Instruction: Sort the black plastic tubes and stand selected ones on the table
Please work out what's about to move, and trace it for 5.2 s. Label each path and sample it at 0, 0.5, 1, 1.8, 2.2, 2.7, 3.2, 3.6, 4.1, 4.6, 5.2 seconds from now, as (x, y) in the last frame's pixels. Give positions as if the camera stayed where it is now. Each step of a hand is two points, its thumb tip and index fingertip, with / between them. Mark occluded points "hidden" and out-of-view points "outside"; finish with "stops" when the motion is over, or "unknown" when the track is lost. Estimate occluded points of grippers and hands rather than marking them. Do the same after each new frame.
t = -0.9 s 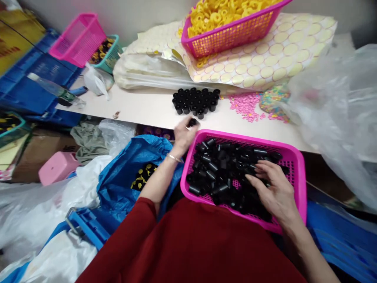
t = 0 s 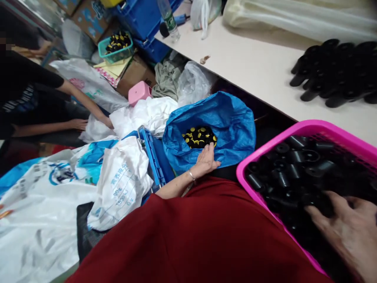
black plastic tube: hidden outside outside outside outside outside outside outside (295, 88) (310, 85) (313, 83)
left hand: (219, 162)/(218, 149) (260, 142)/(259, 136) (287, 140)/(281, 139) outside outside outside outside outside (306, 92)/(310, 82) (328, 99)/(335, 88) (358, 163)/(360, 160)
right hand: (306, 201)/(314, 193) outside outside outside outside outside outside outside outside (371, 207)/outside outside

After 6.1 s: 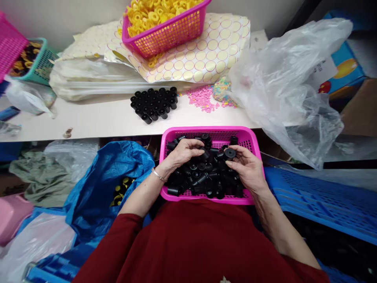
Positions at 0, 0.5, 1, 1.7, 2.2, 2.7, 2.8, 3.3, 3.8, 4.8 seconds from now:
black plastic tube: (230, 154) (236, 180) (244, 178) hidden hidden hidden hidden hidden hidden hidden
black plastic tube: hidden hidden hidden hidden (245, 157) (259, 159) (259, 162) (261, 165) (265, 164) (275, 158)
left hand: (205, 153)/(205, 147) (210, 154)/(214, 158) (212, 162)/(220, 159) (209, 157)/(211, 151) (216, 148)/(220, 147) unknown
right hand: (224, 162)/(229, 148) (233, 188)/(227, 179) (243, 186)/(240, 173) (229, 152)/(226, 152) (243, 160)/(245, 151) (255, 162)/(258, 154) (255, 163)/(257, 156) (261, 167)/(258, 161) (265, 166)/(263, 158) (273, 158)/(272, 150)

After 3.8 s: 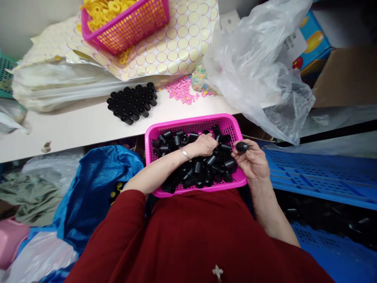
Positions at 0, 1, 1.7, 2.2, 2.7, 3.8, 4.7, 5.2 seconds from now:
black plastic tube: (242, 147) (248, 140) (227, 139) (221, 141) (147, 119) (118, 121) stops
black plastic tube: hidden hidden hidden hidden hidden hidden (226, 144) (243, 149)
left hand: (209, 147)/(213, 148) (225, 129)/(220, 130) (219, 141)/(218, 146) (220, 144)/(222, 144) (156, 125)/(152, 120) (162, 142)/(161, 142) (193, 153)/(193, 154) (199, 141)/(204, 144)
right hand: (244, 150)/(243, 142) (250, 141)/(249, 133) (226, 143)/(226, 130) (218, 149)/(216, 132) (230, 140)/(230, 131) (210, 146)/(207, 142) (217, 150)/(221, 138) (250, 147)/(246, 144)

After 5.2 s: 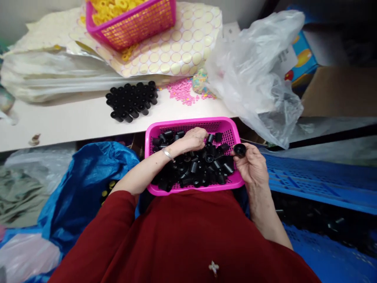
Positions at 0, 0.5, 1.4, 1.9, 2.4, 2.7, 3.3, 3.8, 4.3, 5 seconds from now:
black plastic tube: (240, 150) (252, 151) (250, 152) (250, 153) (247, 164) (226, 154) hidden hidden hidden hidden
left hand: (198, 141)/(202, 144) (221, 138)/(216, 136) (214, 144)/(220, 137) (205, 142)/(204, 135) (129, 161)/(128, 163) (143, 155)/(141, 155) (191, 177)/(198, 165) (186, 159)/(186, 154) (185, 162)/(184, 162) (184, 165)/(184, 167)
right hand: (246, 149)/(243, 146) (254, 155)/(258, 149) (251, 154)/(255, 149) (251, 153)/(255, 149) (239, 151)/(240, 157) (221, 157)/(218, 154) (214, 159)/(212, 150) (214, 156)/(210, 155) (213, 159)/(208, 157) (208, 174)/(206, 172)

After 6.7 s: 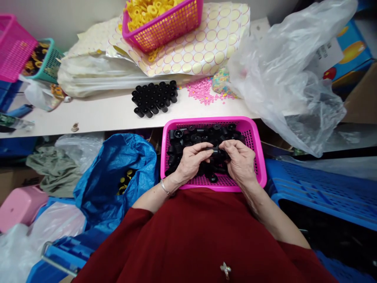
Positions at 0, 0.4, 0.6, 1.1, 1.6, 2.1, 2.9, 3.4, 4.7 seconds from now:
black plastic tube: (220, 153) (220, 151) (221, 153) (218, 154) (190, 152) (192, 156) (125, 164) (155, 116) hidden
left hand: (213, 151)/(213, 146) (216, 152)/(215, 146) (222, 154)/(218, 144) (222, 159)/(219, 147) (199, 156)/(195, 146) (199, 160)/(197, 152) (133, 163)/(124, 158) (159, 122)/(157, 115) (197, 141)/(197, 138)
right hand: (223, 141)/(223, 146) (223, 142)/(222, 147) (229, 145)/(221, 146) (235, 162)/(222, 134) (213, 153)/(213, 151) (200, 161)/(200, 151) (208, 154)/(212, 149) (216, 154)/(218, 150) (216, 154)/(214, 150)

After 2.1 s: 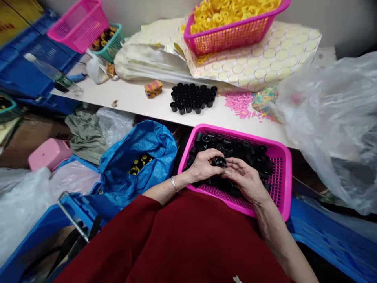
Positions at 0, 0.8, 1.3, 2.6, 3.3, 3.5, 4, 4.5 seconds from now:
black plastic tube: (219, 163) (153, 148) (191, 114) hidden hidden hidden hidden hidden
left hand: (226, 169)/(225, 161) (161, 150)/(154, 143) (193, 120)/(194, 113) (225, 150)/(225, 148) (219, 146)/(216, 138) (221, 154)/(220, 141) (213, 182)/(232, 172) (229, 155)/(230, 153)
right hand: (227, 170)/(227, 161) (232, 166)/(237, 163) (241, 170)/(243, 166) (242, 169)/(240, 165) (219, 152)/(217, 154) (234, 157)/(229, 155) (246, 193)/(251, 169) (258, 165)/(258, 160)

